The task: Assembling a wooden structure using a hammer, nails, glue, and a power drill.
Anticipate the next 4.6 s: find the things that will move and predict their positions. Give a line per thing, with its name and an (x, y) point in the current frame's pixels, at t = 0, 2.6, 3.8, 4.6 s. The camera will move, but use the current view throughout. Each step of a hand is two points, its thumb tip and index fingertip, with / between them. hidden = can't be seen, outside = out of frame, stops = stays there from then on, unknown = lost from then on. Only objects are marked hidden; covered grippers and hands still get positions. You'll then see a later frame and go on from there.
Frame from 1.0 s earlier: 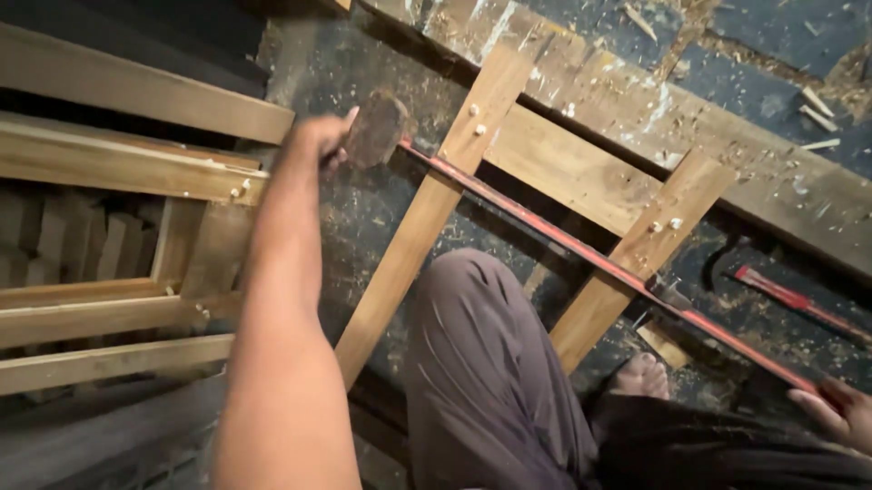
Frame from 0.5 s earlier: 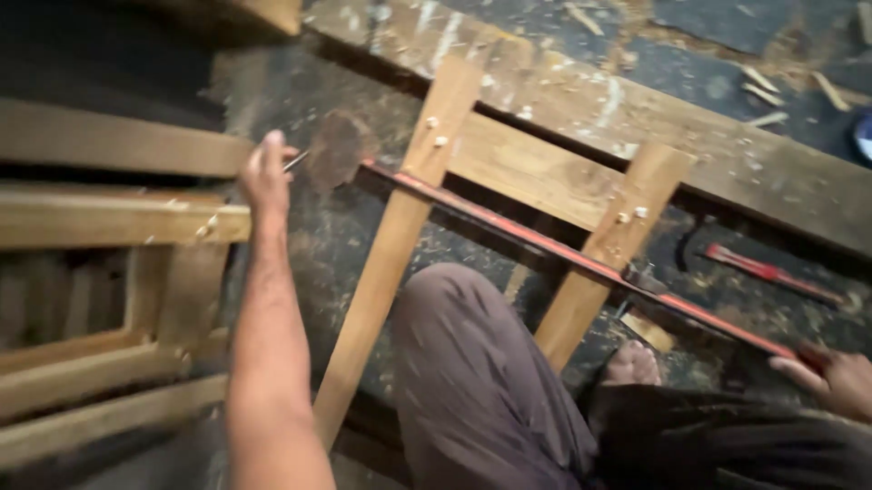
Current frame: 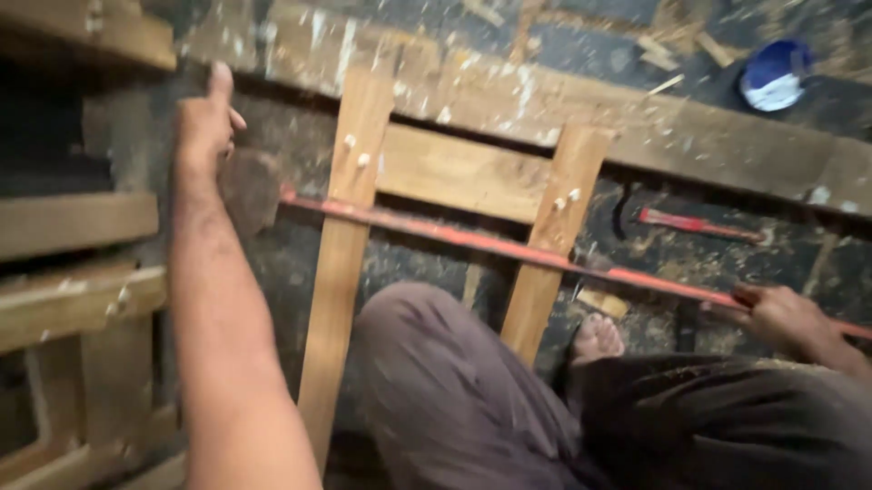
long red bar clamp: (599, 269) (811, 281) outside (854, 319)
right hand: (713, 310)/(736, 296) (795, 351)/(820, 355) (824, 429)/(841, 425) (847, 396)/(853, 397)

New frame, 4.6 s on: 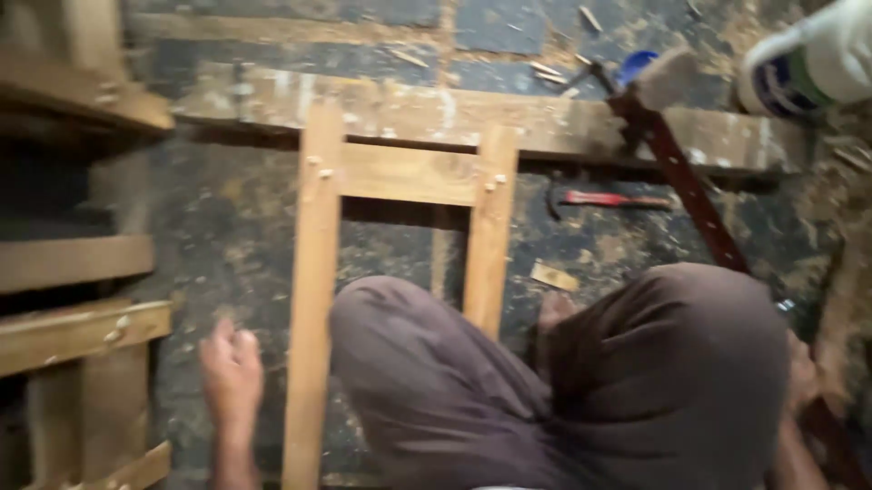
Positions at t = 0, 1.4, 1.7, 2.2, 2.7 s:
long red bar clamp: (722, 252) (711, 270) stops
left hand: (248, 335)/(228, 323) (311, 423)/(269, 410) (317, 428)/(271, 418) (333, 428)/(285, 418) (440, 408)/(408, 389)
right hand: (771, 341)/(780, 344) (730, 401)/(747, 363) (485, 324)/(492, 304) (463, 317)/(463, 296) (468, 314)/(467, 298)

